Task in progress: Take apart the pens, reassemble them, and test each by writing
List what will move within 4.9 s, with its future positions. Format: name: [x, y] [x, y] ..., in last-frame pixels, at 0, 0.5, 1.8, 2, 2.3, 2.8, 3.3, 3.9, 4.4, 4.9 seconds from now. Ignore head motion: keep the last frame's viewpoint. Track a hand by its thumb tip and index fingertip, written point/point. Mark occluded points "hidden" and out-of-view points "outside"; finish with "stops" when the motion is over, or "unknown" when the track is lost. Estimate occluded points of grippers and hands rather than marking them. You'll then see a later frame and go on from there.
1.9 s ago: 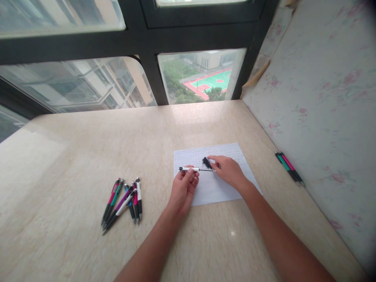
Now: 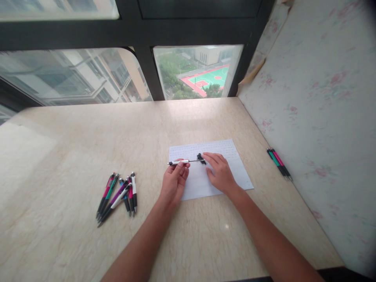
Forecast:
white click pen: [182, 162] [181, 162] [183, 163] [185, 164] [187, 164] [188, 166] [188, 166] [188, 166] [189, 167] [190, 168]
thin black pen tube: [203, 158] [202, 162] [200, 162] [200, 163] [200, 163] [203, 165] stops
left hand: [183, 163]/[182, 162] [182, 163]/[181, 162] [185, 164]/[184, 162] [187, 165]/[186, 162] [189, 166]/[188, 164] [191, 167]/[191, 165] [192, 168]/[191, 165] [192, 167]/[190, 165] [193, 168]/[192, 166] [194, 169]/[193, 167]
right hand: [209, 168]/[202, 157] [205, 168]/[202, 161] [208, 164]/[207, 162] [206, 166]/[207, 163] [206, 165]/[206, 164] [209, 165]/[208, 170] [208, 166]/[209, 166] [206, 167]/[207, 172] [208, 165]/[209, 176] [207, 166]/[210, 172]

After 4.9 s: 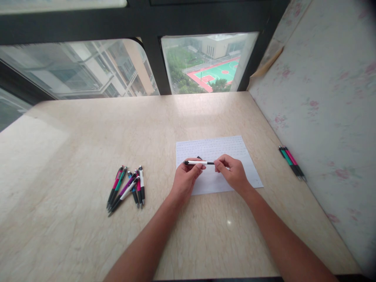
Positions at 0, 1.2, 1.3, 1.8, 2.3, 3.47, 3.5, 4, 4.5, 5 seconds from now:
white click pen: [198, 163] [184, 155] [185, 155] [190, 157] [177, 152] [190, 157] stops
thin black pen tube: [211, 163] [196, 154] [197, 154] [199, 157] hidden hidden hidden hidden hidden hidden
black rubber pen grip: [199, 157] [212, 154] [213, 154] [206, 158] [189, 150] [201, 156] stops
silver pen tip: hidden [187, 172] [187, 172] [187, 172] [187, 172] [213, 157] [214, 157] [210, 158] [213, 161] [210, 160]
left hand: [201, 164]/[201, 162] [184, 156]/[183, 154] [185, 156]/[183, 154] [191, 159]/[190, 156] [178, 153]/[177, 151] [190, 158]/[189, 156] [190, 158]/[189, 156] [192, 159]/[190, 157] [195, 161]/[193, 158] [192, 159]/[191, 156]
right hand: [215, 161]/[217, 168] [219, 155]/[215, 153] [220, 154]/[216, 153] [212, 160]/[210, 158] [206, 165]/[202, 162] [217, 156]/[218, 155] [216, 156]/[217, 156] [212, 160]/[211, 158] [216, 157]/[214, 152] [212, 160]/[212, 165]

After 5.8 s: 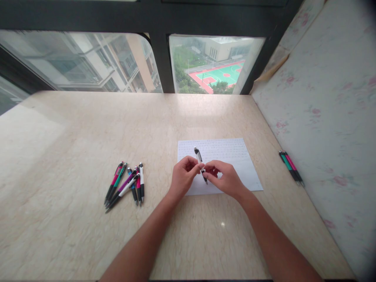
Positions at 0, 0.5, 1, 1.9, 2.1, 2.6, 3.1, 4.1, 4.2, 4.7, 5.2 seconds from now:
white click pen: [201, 164] [236, 152] [240, 151] [238, 152] [238, 151] [239, 151] [245, 152] [239, 160] stops
black rubber pen grip: [204, 175] [227, 161] [232, 159] [229, 159] [229, 159] [230, 159] [233, 159] hidden hidden hidden hidden
silver pen tip: [207, 183] [222, 168] [227, 164] [224, 164] [224, 164] [225, 163] [227, 162] hidden hidden hidden hidden
left hand: [203, 165]/[198, 168] [198, 161]/[199, 168] [198, 160]/[201, 169] [200, 162]/[202, 170] [200, 162]/[202, 170] [200, 162]/[203, 170] [202, 165]/[204, 171] [207, 172]/[206, 176] stops
right hand: [206, 174]/[205, 170] [231, 157]/[232, 155] [238, 154]/[251, 139] [235, 155]/[250, 140] [236, 155]/[250, 140] [236, 154]/[252, 139] [238, 152]/[243, 146] [224, 155]/[226, 162] stops

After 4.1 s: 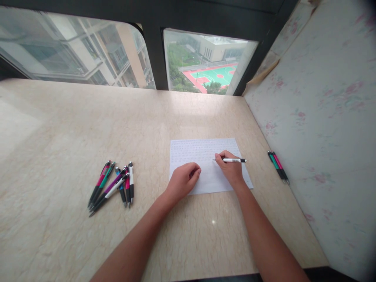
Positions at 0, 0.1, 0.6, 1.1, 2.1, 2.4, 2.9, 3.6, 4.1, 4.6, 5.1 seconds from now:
white click pen: [231, 160] [230, 160] [229, 161] [229, 159] [236, 158] [238, 157] [234, 151] [233, 152] [236, 148] [269, 156] [266, 157]
right hand: [217, 155]/[218, 162] [216, 155]/[218, 162] [216, 155]/[218, 163] [217, 155]/[219, 162] [225, 152]/[221, 154] [228, 153]/[225, 147] [230, 152]/[247, 141] [230, 152]/[242, 141] [238, 153]/[238, 153] [272, 163]/[272, 163] [272, 163]/[271, 162]

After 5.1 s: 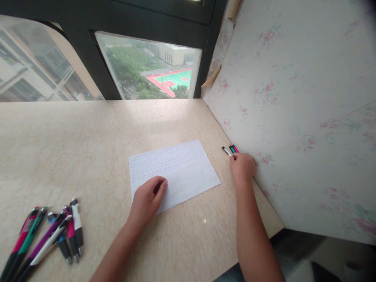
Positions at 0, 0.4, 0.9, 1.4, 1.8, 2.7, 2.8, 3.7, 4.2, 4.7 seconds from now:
white click pen: [229, 153] [231, 152] [232, 153] [235, 160] stops
white click pen: [43, 251] [43, 251] [43, 251] [43, 251] [43, 251] [50, 252] [49, 251] [157, 182] [154, 187] [152, 186]
black rubber pen grip: hidden hidden hidden hidden hidden [34, 275] [29, 279] [171, 181] [170, 183] [168, 185]
left hand: [167, 184]/[167, 188] [167, 184]/[166, 187] [166, 185]/[167, 188] [167, 185]/[169, 187] [149, 185]/[152, 183] [48, 261]/[43, 259] [49, 258]/[45, 256] [165, 184]/[166, 177] [163, 186]/[166, 184] [163, 184]/[166, 185]
right hand: [233, 157]/[233, 156] [237, 157]/[236, 156] [236, 157]/[236, 152] [169, 181]/[170, 183] [171, 183]/[171, 186] [173, 184]/[173, 186] [173, 183]/[173, 185] [181, 175]/[183, 188] [177, 179]/[181, 192] [175, 185]/[179, 192]

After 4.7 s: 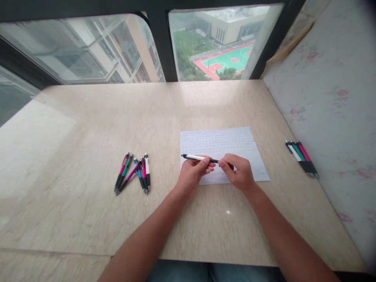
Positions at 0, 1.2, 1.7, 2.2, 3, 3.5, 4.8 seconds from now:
white click pen: [200, 157] [199, 156] [189, 152] [185, 150] [191, 153] [196, 152] [191, 149]
silver pen tip: hidden [221, 158] [226, 152] [215, 156] hidden hidden [208, 153]
black rubber pen grip: [213, 161] [212, 157] [201, 151] [197, 148] [203, 153] [210, 152] [211, 152]
left hand: [210, 159]/[211, 160] [207, 156]/[208, 155] [196, 151]/[196, 150] [192, 150]/[191, 149] [197, 152]/[198, 153] [199, 152]/[199, 151] [192, 149]/[191, 150]
right hand: [221, 163]/[222, 170] [222, 160]/[221, 159] [229, 154]/[226, 152] [219, 157]/[212, 153] [221, 151]/[214, 147] [217, 154]/[213, 151] [216, 156]/[212, 153]

